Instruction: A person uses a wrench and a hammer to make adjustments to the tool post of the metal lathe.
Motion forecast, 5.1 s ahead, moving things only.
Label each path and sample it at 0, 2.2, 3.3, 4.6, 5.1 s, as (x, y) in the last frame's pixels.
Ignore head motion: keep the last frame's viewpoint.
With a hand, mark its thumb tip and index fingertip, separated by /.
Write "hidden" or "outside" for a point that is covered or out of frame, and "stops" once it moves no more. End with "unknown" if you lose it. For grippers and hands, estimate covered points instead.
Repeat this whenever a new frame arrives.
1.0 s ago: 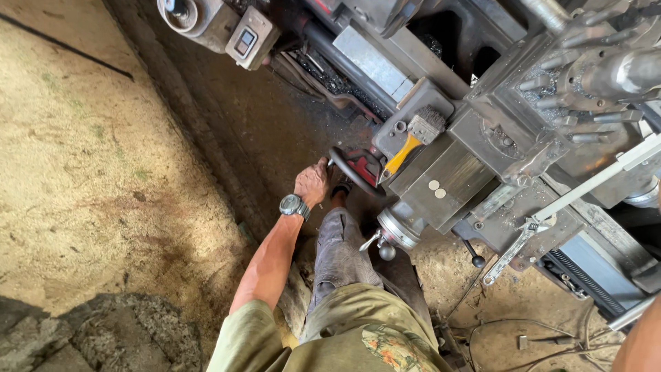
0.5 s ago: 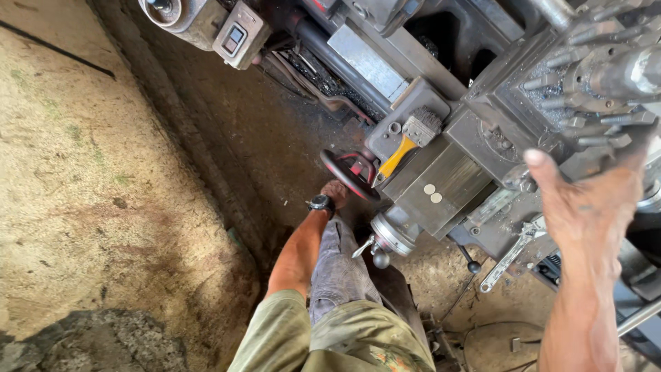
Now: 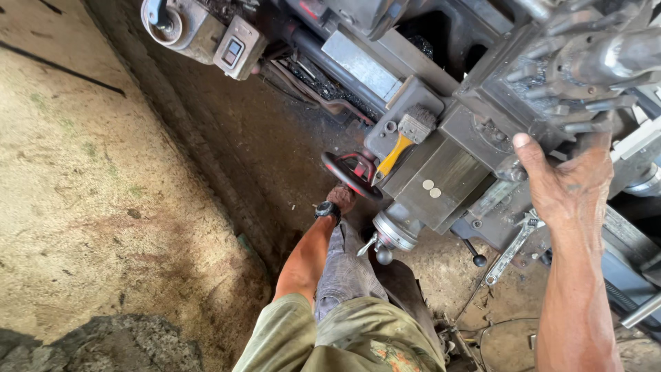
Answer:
left hand: (364, 196)/(362, 188) (480, 230)/(458, 214) (546, 145)/(537, 168) (588, 153)/(539, 174) (422, 186)/(420, 181)
right hand: (525, 143)/(568, 123) (650, 22)/(619, 40) outside/(627, 56) (646, 50)/(620, 58) (641, 43)/(616, 53)

